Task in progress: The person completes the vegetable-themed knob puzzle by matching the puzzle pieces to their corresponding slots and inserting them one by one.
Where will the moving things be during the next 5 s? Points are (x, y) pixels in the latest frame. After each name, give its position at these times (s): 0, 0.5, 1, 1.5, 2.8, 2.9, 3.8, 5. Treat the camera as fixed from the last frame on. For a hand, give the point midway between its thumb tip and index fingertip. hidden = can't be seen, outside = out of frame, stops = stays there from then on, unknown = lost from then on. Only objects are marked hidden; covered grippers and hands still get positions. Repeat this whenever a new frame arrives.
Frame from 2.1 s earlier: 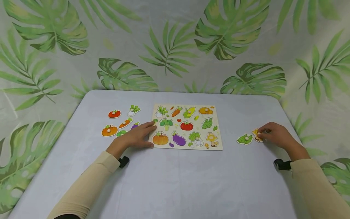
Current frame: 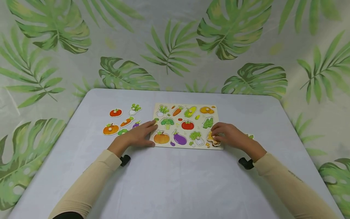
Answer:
right hand: (214, 138) (212, 139) (213, 139) (213, 138) (213, 139) (213, 139) (243, 129) (247, 138)

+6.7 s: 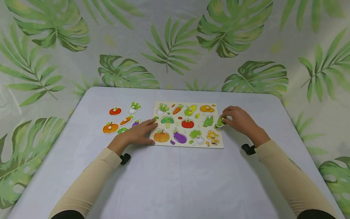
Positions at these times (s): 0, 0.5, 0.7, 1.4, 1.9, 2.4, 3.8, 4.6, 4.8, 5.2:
green pea pod puzzle piece: (221, 122) (210, 122) stops
right hand: (223, 120) (212, 120) (210, 120) (209, 121) (209, 121) (209, 121) (217, 133) stops

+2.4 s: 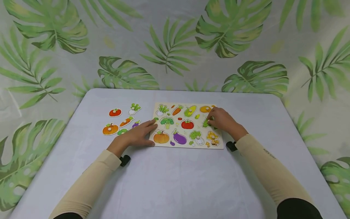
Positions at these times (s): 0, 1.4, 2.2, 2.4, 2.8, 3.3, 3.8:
right hand: (209, 122) (217, 134) stops

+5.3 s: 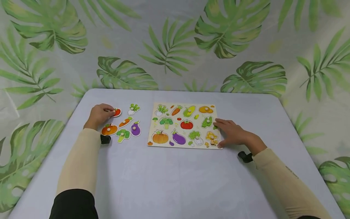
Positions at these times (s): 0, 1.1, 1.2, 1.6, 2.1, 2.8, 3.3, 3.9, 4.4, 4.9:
red tomato puzzle piece: (115, 113) (145, 111) (150, 112) (169, 118) (184, 120) (186, 124) stops
left hand: (119, 111) (149, 111) (153, 112) (172, 117) (186, 119) (188, 123) (190, 125) (190, 124) (189, 123) (181, 120)

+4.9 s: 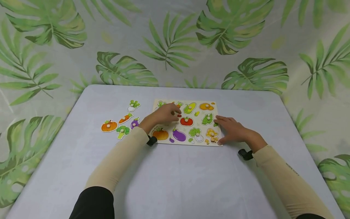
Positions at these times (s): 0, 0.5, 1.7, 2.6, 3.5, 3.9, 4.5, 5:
purple eggplant puzzle piece: (135, 125) (135, 125) (136, 126) (146, 121) (160, 125) (171, 130) (178, 135) (179, 135)
left hand: (182, 117) (153, 116) (140, 126) (149, 121) (163, 124) (174, 128) (180, 133) (181, 134)

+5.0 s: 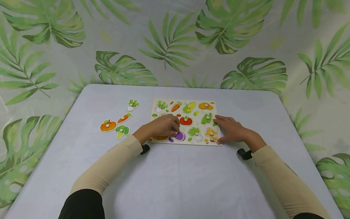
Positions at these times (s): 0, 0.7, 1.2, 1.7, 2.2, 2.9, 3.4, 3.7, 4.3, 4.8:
left hand: (180, 134) (181, 135) (181, 135) (181, 135) (178, 132) (140, 122) (119, 124) (114, 124) stops

